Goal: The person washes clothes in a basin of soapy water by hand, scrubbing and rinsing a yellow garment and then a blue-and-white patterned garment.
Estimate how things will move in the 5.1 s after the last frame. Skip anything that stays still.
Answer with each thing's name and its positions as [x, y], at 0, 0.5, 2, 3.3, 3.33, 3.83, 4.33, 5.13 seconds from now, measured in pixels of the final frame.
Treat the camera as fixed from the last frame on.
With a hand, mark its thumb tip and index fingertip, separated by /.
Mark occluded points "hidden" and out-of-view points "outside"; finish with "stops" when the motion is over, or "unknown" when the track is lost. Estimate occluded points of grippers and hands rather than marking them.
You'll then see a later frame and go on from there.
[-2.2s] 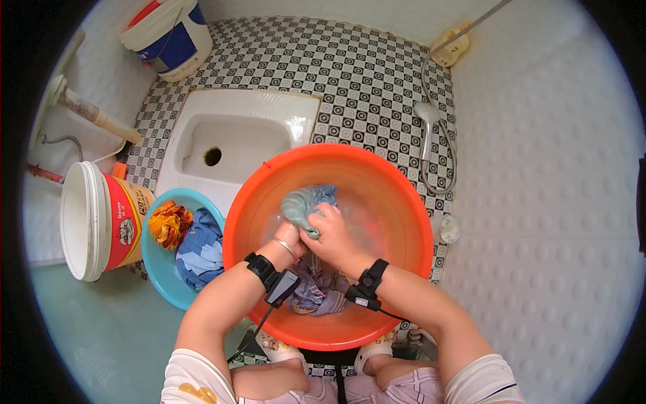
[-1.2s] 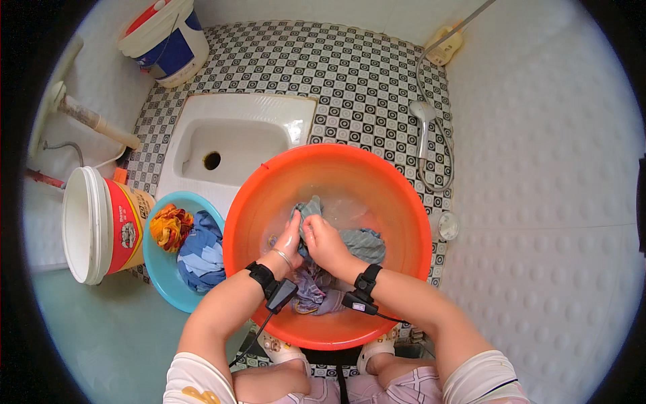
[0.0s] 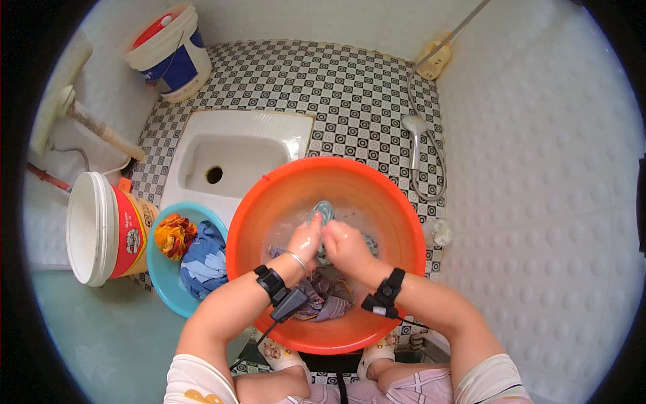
blue-green striped garment: [325, 222] [348, 236] [326, 215] [342, 221] [339, 225] [332, 229] [310, 225] [322, 224]
left hand: [316, 209]/[330, 217] [333, 223]/[338, 225] [319, 203]/[328, 205] [311, 200]/[319, 199] [312, 203]/[321, 201] [312, 198]/[331, 214] [290, 230]/[269, 210] [317, 210]/[327, 213]
right hand: [325, 229]/[331, 230] [365, 221]/[365, 210] [319, 220]/[325, 225] [366, 207]/[359, 191] [353, 212]/[347, 190] [309, 233]/[319, 231] [336, 256]/[342, 246] [328, 232]/[333, 219]

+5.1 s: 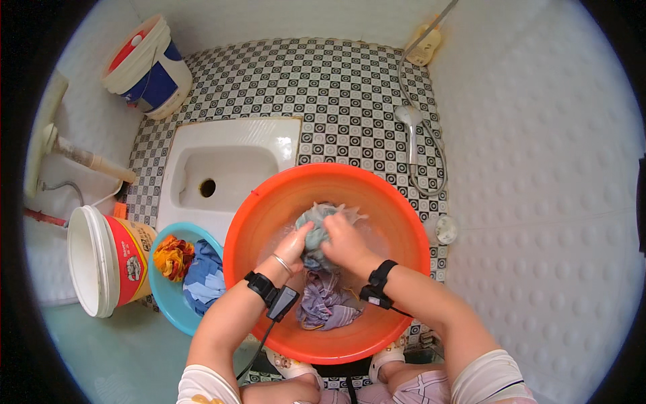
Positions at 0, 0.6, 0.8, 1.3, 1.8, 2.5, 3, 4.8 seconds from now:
blue-green striped garment: [317, 233] [320, 227] [323, 236] [327, 235] [330, 236] [309, 225] [295, 234] [328, 238]
left hand: [310, 220]/[322, 221] [303, 211]/[312, 207] [313, 231]/[313, 229] [314, 230]/[315, 230] [312, 230]/[322, 227] [289, 213]/[310, 210] [280, 210]/[306, 209] [314, 218]/[334, 219]
right hand: [324, 241]/[327, 227] [437, 228]/[438, 219] [432, 240]/[433, 232] [427, 238]/[426, 234] [439, 215]/[439, 219] [302, 257]/[313, 222] [325, 242]/[324, 230] [321, 233]/[321, 219]

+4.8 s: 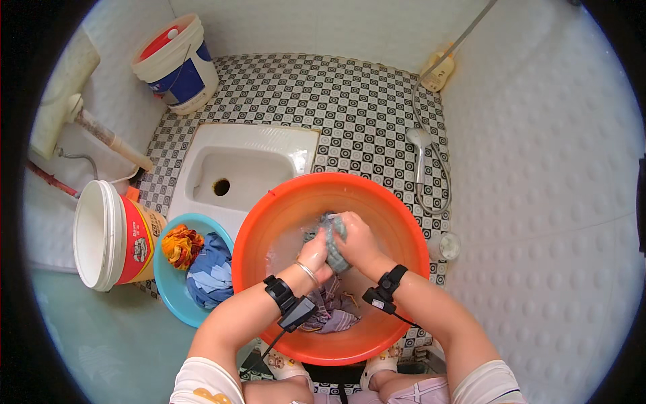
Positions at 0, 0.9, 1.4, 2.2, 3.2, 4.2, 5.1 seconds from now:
blue-green striped garment: [334, 242] [283, 241] [299, 241] [309, 234] [311, 256] [310, 256] [313, 228]
lilac patterned garment: [331, 310] [331, 310] [331, 310] [343, 299] [332, 308] stops
left hand: [322, 224]/[341, 227] [294, 256]/[273, 245] [292, 260]/[299, 255] [354, 295]/[344, 288] [294, 252]/[301, 250] [319, 277]/[318, 258] [263, 230]/[253, 238]
right hand: [329, 237]/[330, 224] [325, 247]/[331, 231] [317, 252]/[321, 237] [342, 239]/[339, 223] [325, 253]/[325, 243] [351, 241]/[338, 227] [367, 193]/[372, 189]

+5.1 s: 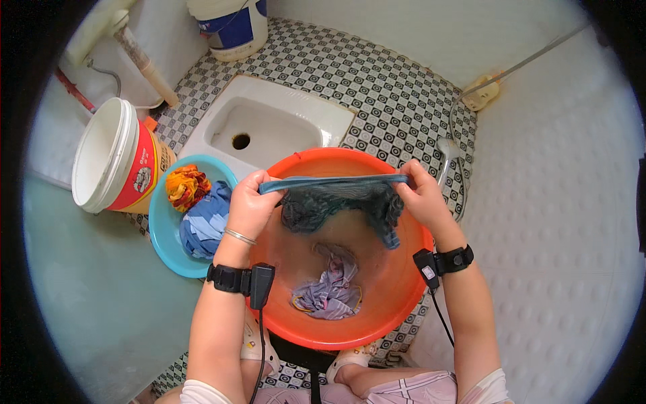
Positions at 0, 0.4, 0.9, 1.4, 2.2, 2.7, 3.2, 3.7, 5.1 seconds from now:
blue-green striped garment: [336, 200] [316, 185] [325, 233] [318, 221] [287, 224] [312, 225] [302, 229] [326, 229] [310, 230]
left hand: [283, 188]/[272, 193] [247, 155]/[236, 164] [295, 239]/[292, 223] [301, 272]/[293, 250] [298, 222]/[311, 220] [312, 218]/[325, 218] [320, 224]/[336, 225] [296, 221]/[278, 220] [290, 219]/[307, 222]
right hand: [397, 182]/[403, 179] [383, 194]/[392, 189] [358, 224]/[373, 218] [383, 195]/[384, 182] [298, 224]/[307, 219] [346, 214]/[350, 212] [332, 224]/[339, 224] [369, 213]/[376, 203] [297, 251]/[297, 241]

